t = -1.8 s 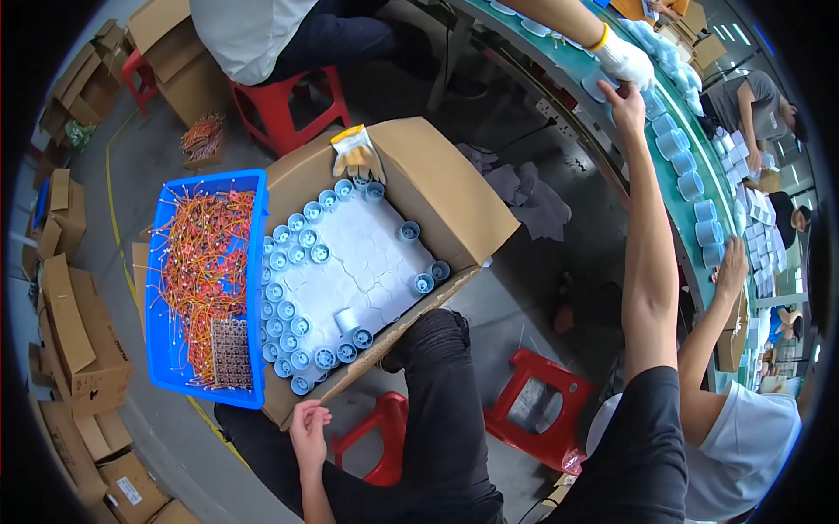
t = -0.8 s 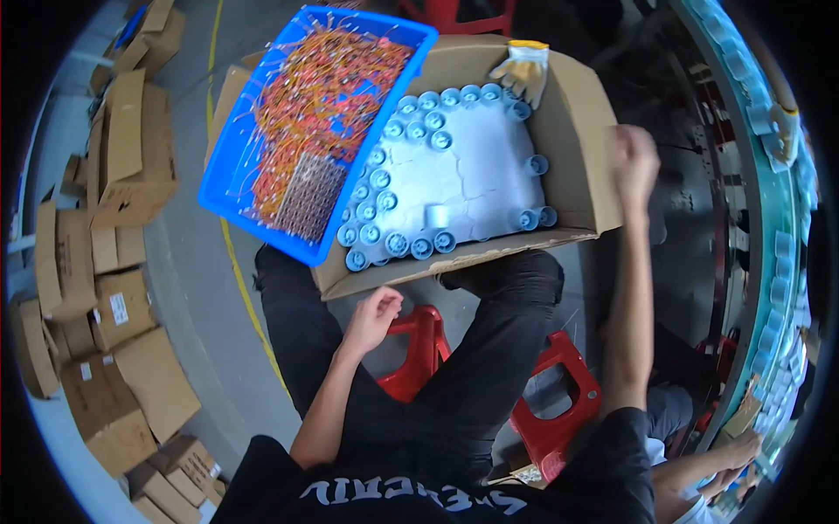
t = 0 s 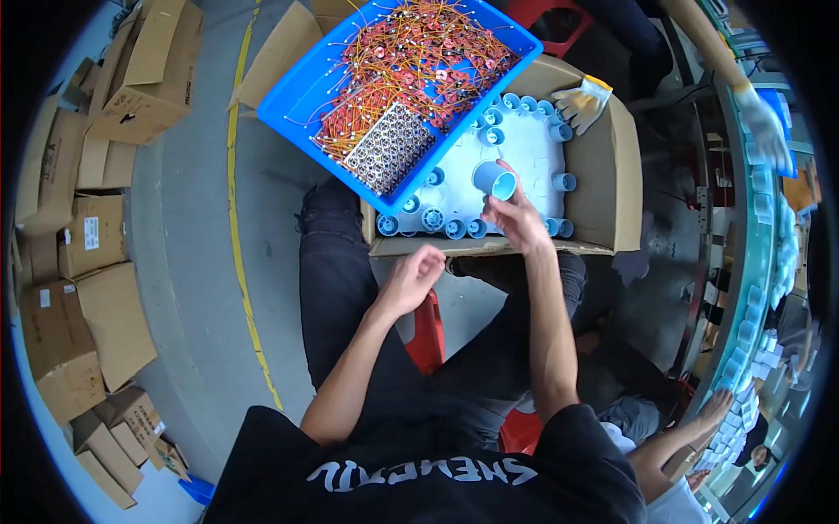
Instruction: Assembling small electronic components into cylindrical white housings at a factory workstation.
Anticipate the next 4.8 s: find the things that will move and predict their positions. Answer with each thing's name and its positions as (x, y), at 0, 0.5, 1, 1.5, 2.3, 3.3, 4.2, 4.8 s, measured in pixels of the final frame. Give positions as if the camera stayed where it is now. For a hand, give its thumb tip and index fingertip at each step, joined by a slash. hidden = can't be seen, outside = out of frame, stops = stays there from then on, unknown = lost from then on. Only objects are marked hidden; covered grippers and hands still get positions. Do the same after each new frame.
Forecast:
white cylindrical housing: (494, 181) (404, 266) (366, 259) (367, 241) (375, 239) (404, 333) (385, 353) (395, 401)
red component with orange wire: hidden hidden hidden (450, 78) hidden (488, 399) (438, 396) (426, 440)
left hand: (440, 265)/(441, 260) (383, 235)/(420, 240) (348, 227)/(387, 235) (350, 218)/(375, 220) (355, 217)/(381, 220) (353, 310)/(408, 291) (342, 321)/(389, 305) (365, 359)/(398, 363)
right hand: (486, 200)/(491, 171) (424, 292)/(432, 257) (451, 142)/(451, 131) (437, 90)/(449, 80) (470, 119)/(468, 130) (475, 400)/(481, 390) (441, 403)/(437, 398) (434, 444)/(427, 444)

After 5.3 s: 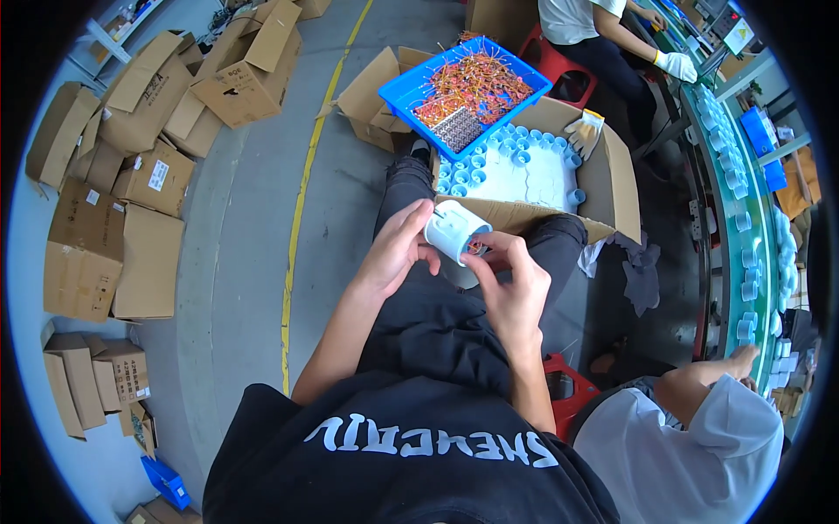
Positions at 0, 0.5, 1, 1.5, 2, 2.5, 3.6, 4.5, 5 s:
white cylindrical housing: (456, 232) (461, 230) (461, 194) (456, 187) (465, 179) (463, 178) (462, 171) (467, 164) (483, 170)
red component with orange wire: (477, 246) (476, 219) (474, 196) (473, 175) (475, 173) (470, 170) (460, 171) (467, 168) hidden
left hand: (419, 199)/(449, 212) (412, 225)/(449, 208) (435, 164)/(449, 185) (438, 153)/(453, 170) (447, 144)/(469, 168) (450, 142)/(472, 166) (451, 141)/(461, 155) (454, 131)/(470, 151) (472, 136)/(483, 144)
right hand: (466, 259)/(485, 244) (474, 252)/(484, 236) (473, 209)/(483, 190) (474, 188)/(483, 171) (477, 185)/(485, 174) (470, 181)/(485, 161) (452, 174)/(467, 154) (457, 174)/(476, 140) (476, 185)/(495, 148)

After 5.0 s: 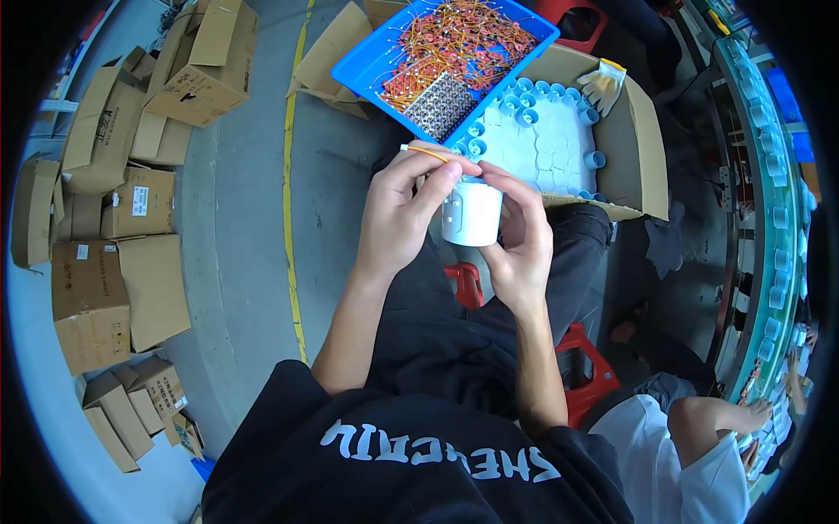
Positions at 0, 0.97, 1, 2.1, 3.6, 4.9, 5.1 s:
white cylindrical housing: (471, 212) (585, 175) (608, 172) hidden hidden hidden hidden
white cylindrical housing: (476, 147) (476, 147) (476, 147) (479, 147) (428, 193) (448, 211) (441, 223)
red component with orange wire: hidden hidden hidden hidden (491, 52) (498, 300) (475, 283)
left hand: (448, 166)/(468, 168) (543, 179)/(539, 158) (549, 175)/(544, 154) (475, 168)/(471, 160) (421, 176)/(438, 183) (418, 182)/(467, 185) (415, 190)/(464, 194)
right hand: (463, 228)/(487, 175) (572, 193)/(607, 169) (597, 184)/(632, 167) (581, 180)/(579, 180) (492, 53)/(496, 50) (487, 311)/(490, 287) (467, 300)/(465, 275)

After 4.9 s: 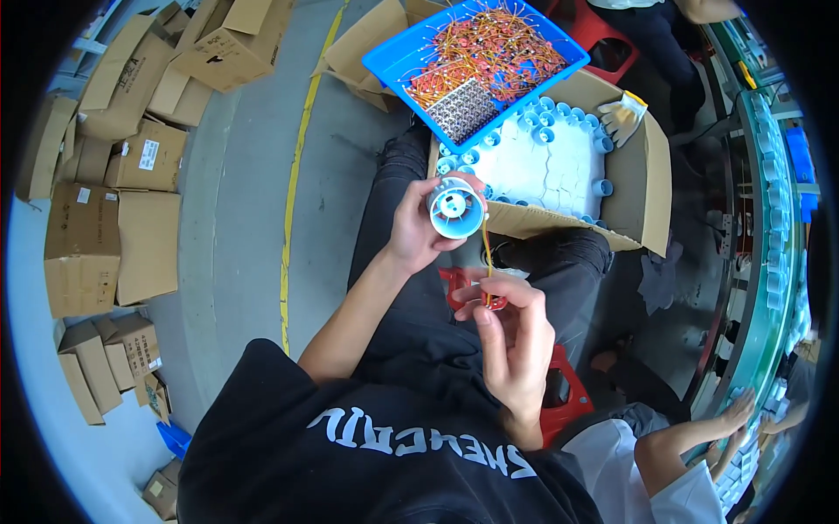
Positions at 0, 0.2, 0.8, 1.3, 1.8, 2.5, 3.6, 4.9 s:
white cylindrical housing: (455, 208) (448, 218) (446, 215) (467, 217) (483, 210) (484, 225) (466, 232) (462, 240)
red component with orange wire: (493, 299) (473, 280) (468, 264) (483, 244) (493, 226) (491, 228) (478, 236) hidden
left hand: (431, 177)/(477, 187) (426, 183)/(473, 195) (421, 180)/(467, 189) (433, 173)/(479, 182) (462, 191)/(491, 191) (454, 194)/(470, 208) (442, 182)/(453, 200) (448, 172)/(458, 188)
right hand: (480, 308)/(487, 285) (463, 295)/(465, 270) (460, 271)/(470, 247) (473, 247)/(484, 235) (488, 231)/(503, 222) (490, 244)/(498, 226) (476, 248)/(494, 238) (454, 257)/(484, 204)

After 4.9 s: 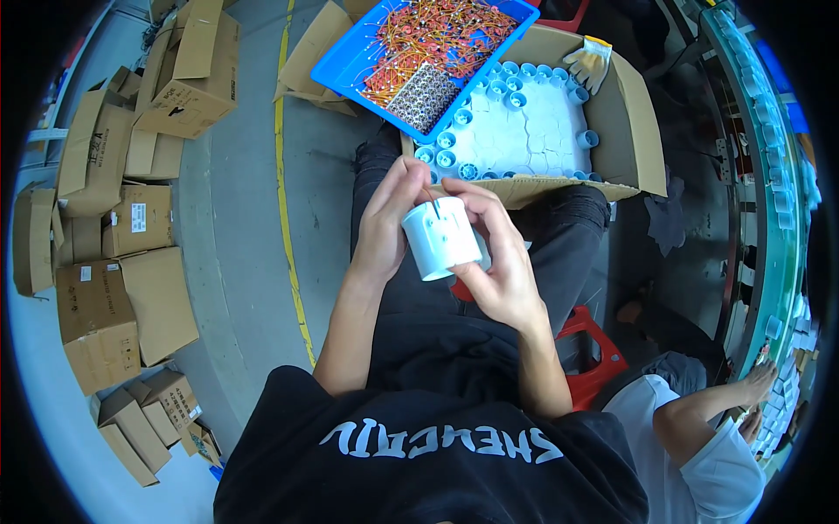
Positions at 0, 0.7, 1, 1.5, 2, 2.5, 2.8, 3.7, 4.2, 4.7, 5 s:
white cylindrical housing: (442, 237) (463, 205) (459, 191) (451, 190) (469, 200) (472, 219) (487, 206) (763, 141) hidden hidden hidden
white cylindrical housing: (515, 101) (515, 101) (515, 101) (515, 101) (515, 101) (515, 101) (515, 101) (515, 101) (515, 101) (516, 111) (508, 136)
left hand: (414, 169)/(430, 182) (473, 230)/(441, 177) (457, 192)/(442, 170) (460, 188)/(448, 169) (470, 211)/(463, 177) (463, 195)/(465, 189) (483, 221)/(482, 192) (475, 204)/(477, 199) (455, 183)/(456, 180) (438, 201)/(442, 200) (440, 187)/(452, 193)
right hand: (440, 255)/(457, 193) (467, 223)/(487, 178) (464, 195)/(467, 173) (481, 192)/(465, 175) (473, 227)/(483, 179) (472, 236)/(478, 193) (486, 230)/(509, 183) (758, 129)/(775, 151) (624, 103)/(623, 97) (520, 129)/(519, 120) (501, 165)/(503, 153)

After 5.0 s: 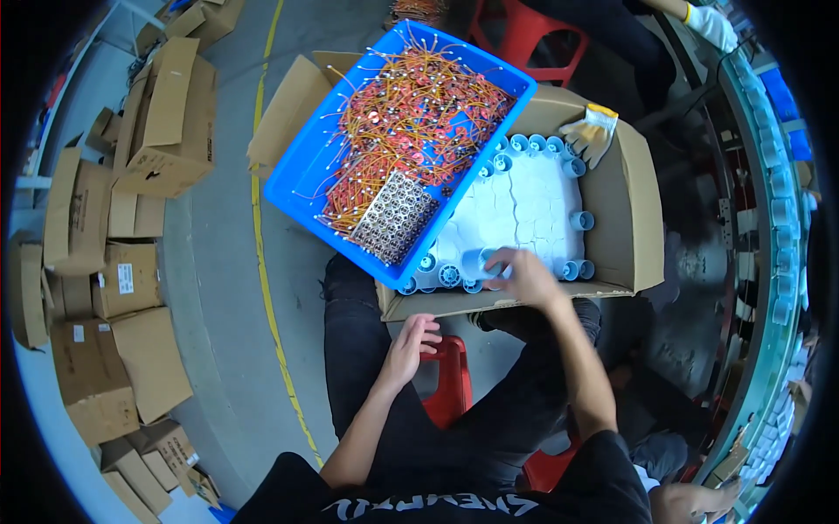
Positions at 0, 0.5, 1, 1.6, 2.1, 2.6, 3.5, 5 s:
white cylindrical housing: (494, 263) (381, 330) (388, 331) (374, 378) (428, 429) (406, 423) (398, 412) (405, 393)
red component with orange wire: hidden hidden (430, 139) (487, 309) (481, 407) (503, 440) (473, 455) (410, 416)
left hand: (419, 319)/(432, 318) (368, 323)/(380, 299) (385, 325)/(393, 302) (371, 340)/(393, 327) (438, 380)/(459, 378) (373, 365)/(415, 384) (350, 365)/(398, 358) (380, 341)/(409, 353)
right hand: (487, 283)/(490, 267) (444, 143)/(448, 139) (431, 133)/(444, 133) (491, 280)/(481, 288) (472, 409)/(479, 403) (485, 446)/(506, 428) (460, 459)/(474, 445) (416, 425)/(430, 416)

